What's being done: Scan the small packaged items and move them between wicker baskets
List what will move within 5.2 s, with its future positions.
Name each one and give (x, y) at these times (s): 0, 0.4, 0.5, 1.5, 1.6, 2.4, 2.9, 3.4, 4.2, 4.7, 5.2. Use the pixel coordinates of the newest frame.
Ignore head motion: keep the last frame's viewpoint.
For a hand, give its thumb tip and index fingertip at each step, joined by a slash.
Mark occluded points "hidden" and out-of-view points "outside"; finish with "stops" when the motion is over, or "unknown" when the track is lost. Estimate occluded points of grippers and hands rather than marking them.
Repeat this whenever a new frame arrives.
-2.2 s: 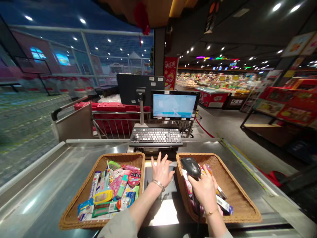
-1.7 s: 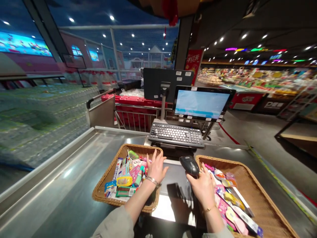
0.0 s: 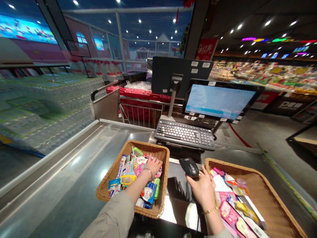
black handheld barcode scanner: (190, 168) (188, 167) (187, 167) (186, 168) (187, 168) (193, 170) (200, 171) (203, 173) (203, 176) (204, 176) (218, 182)
round red candy tin: (158, 170) (155, 170) (152, 167) (148, 168) (149, 166) (163, 158) (176, 158) (182, 158) (184, 159) (185, 159) (194, 164)
left hand: (156, 175)/(164, 163) (153, 179)/(159, 162) (151, 177)/(156, 160) (148, 177)/(150, 158) (149, 176)/(151, 156) (164, 168)/(161, 148) (176, 167)/(172, 147) (180, 167)/(178, 148) unknown
right hand: (188, 174)/(189, 173) (186, 174)/(187, 173) (185, 174)/(186, 173) (185, 175)/(186, 174) (185, 176)/(186, 174) (192, 179)/(192, 173) (199, 180)/(199, 175) (203, 184)/(202, 179) (203, 188)/(202, 184) (205, 189)/(202, 184) (216, 189)/(217, 184)

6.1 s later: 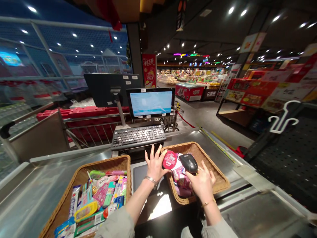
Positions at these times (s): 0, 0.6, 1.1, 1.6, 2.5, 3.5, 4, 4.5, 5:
black handheld barcode scanner: (189, 163) (201, 166) (208, 167) (214, 168) (198, 161) (158, 160) (150, 163) (148, 166) (148, 166)
round red candy tin: (169, 160) (180, 164) (188, 167) (197, 175) hidden (200, 185) stops
left hand: (170, 169)/(166, 150) (182, 174)/(177, 155) (189, 177)/(186, 157) (195, 185)/(198, 164) (182, 170)/(175, 154) (140, 172)/(131, 160) (117, 180)/(111, 171) (107, 194)/(105, 182) (109, 201)/(109, 187)
right hand: (186, 170)/(188, 169) (198, 172)/(200, 172) (205, 172)/(206, 171) (212, 174)/(212, 175) (196, 167)/(198, 168) (157, 166)/(159, 164) (150, 169)/(152, 169) (147, 171)/(150, 171) (147, 173)/(150, 171)

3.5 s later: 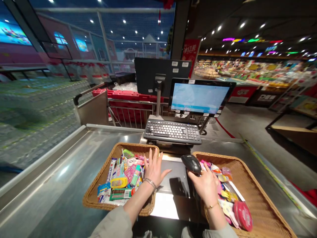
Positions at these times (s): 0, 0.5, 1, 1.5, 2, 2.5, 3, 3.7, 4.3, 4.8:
black handheld barcode scanner: (192, 164) (182, 164) (179, 166) (179, 166) (181, 166) (181, 166) (183, 166) stops
green and teal candy pack: (135, 176) (135, 176) (135, 176) (135, 176) (137, 171) (139, 165) (141, 167) (141, 167) (143, 162) (149, 159)
left hand: (169, 169)/(162, 153) (145, 167)/(141, 156) (136, 174)/(135, 163) (136, 181)/(137, 168) (132, 173)/(134, 170) (133, 166)/(136, 165) (134, 169)/(137, 168) (137, 172)/(139, 167) (137, 169)/(139, 162) (144, 164)/(145, 158)
right hand: (190, 171)/(192, 169) (182, 170)/(183, 170) (178, 172)/(180, 172) (178, 173)/(180, 172) (180, 173)/(181, 173) (180, 173)/(181, 173) (182, 173)/(184, 173) (183, 174)/(184, 173) (184, 176)/(185, 174) (183, 176)/(184, 171)

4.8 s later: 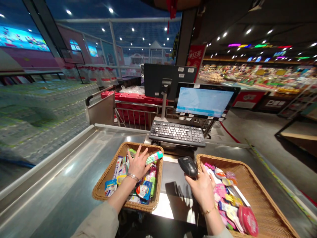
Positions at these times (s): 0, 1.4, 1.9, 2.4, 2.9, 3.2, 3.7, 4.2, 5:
black handheld barcode scanner: (188, 167) (190, 171) (194, 174) (212, 176) (237, 184) (250, 190) (266, 199) (273, 202) (265, 195)
green and teal candy pack: (155, 157) (177, 158) (182, 158) (190, 160) (208, 168) (214, 173) (220, 181) (222, 185) (221, 192)
left hand: (150, 162)/(151, 156) (171, 163)/(173, 156) (176, 162)/(179, 156) (186, 164)/(188, 157) (204, 171)/(207, 164) (210, 177)/(211, 169) (219, 186)/(219, 179) (223, 187)/(221, 182) (228, 184)/(226, 173)
right hand: (187, 175)/(188, 171) (191, 181)/(188, 174) (196, 185)/(192, 179) (211, 185)/(209, 179) (233, 191)/(232, 188) (245, 197)/(243, 197) (261, 204)/(258, 203) (270, 208)/(267, 206) (262, 200)/(259, 200)

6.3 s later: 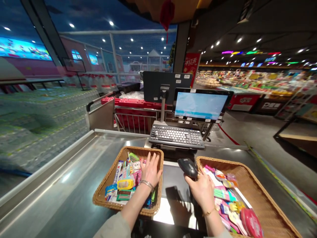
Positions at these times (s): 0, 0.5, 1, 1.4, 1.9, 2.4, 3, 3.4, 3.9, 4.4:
black handheld barcode scanner: (188, 168) (174, 167) (171, 166) (173, 167) (174, 169) stops
egg-shaped chocolate candy: hidden (142, 195) (142, 195) (143, 195) (145, 191) (144, 186) (145, 183) (140, 188) (142, 194) (148, 172)
left hand: (161, 169)/(159, 156) (140, 169)/(140, 158) (147, 199)/(148, 186) (149, 201)/(150, 194) (146, 205)/(149, 195) (149, 195)/(151, 179) (149, 188)/(151, 177) (140, 195)/(142, 182) (141, 203)/(143, 189) (146, 177)/(146, 167)
right hand: (187, 175)/(187, 174) (173, 174)/(174, 174) (169, 173)/(171, 173) (171, 175)/(173, 175) (172, 177)/(173, 175) (173, 177)/(173, 176) (173, 178)/(174, 177) (174, 180)/(176, 179) (173, 180)/(174, 179) (174, 180)/(173, 175)

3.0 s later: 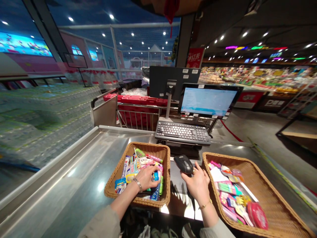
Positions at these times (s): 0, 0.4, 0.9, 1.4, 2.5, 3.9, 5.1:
black handheld barcode scanner: (184, 165) (185, 166) (184, 166) (183, 165) (182, 163) (196, 162) (232, 173)
egg-shaped chocolate candy: (154, 177) (149, 181) (151, 186) (156, 166) (166, 152) (178, 152) (210, 164)
left hand: (158, 182)/(159, 171) (149, 188)/(150, 176) (150, 195)/(151, 182) (155, 171)/(154, 162) (164, 156)/(163, 149) (175, 155)/(175, 147) (205, 167)/(206, 157)
right hand: (183, 172)/(183, 171) (183, 174)/(184, 173) (182, 174)/(183, 173) (183, 174)/(182, 169) (184, 172)/(181, 168) (198, 171)/(195, 166) (232, 181)/(229, 178)

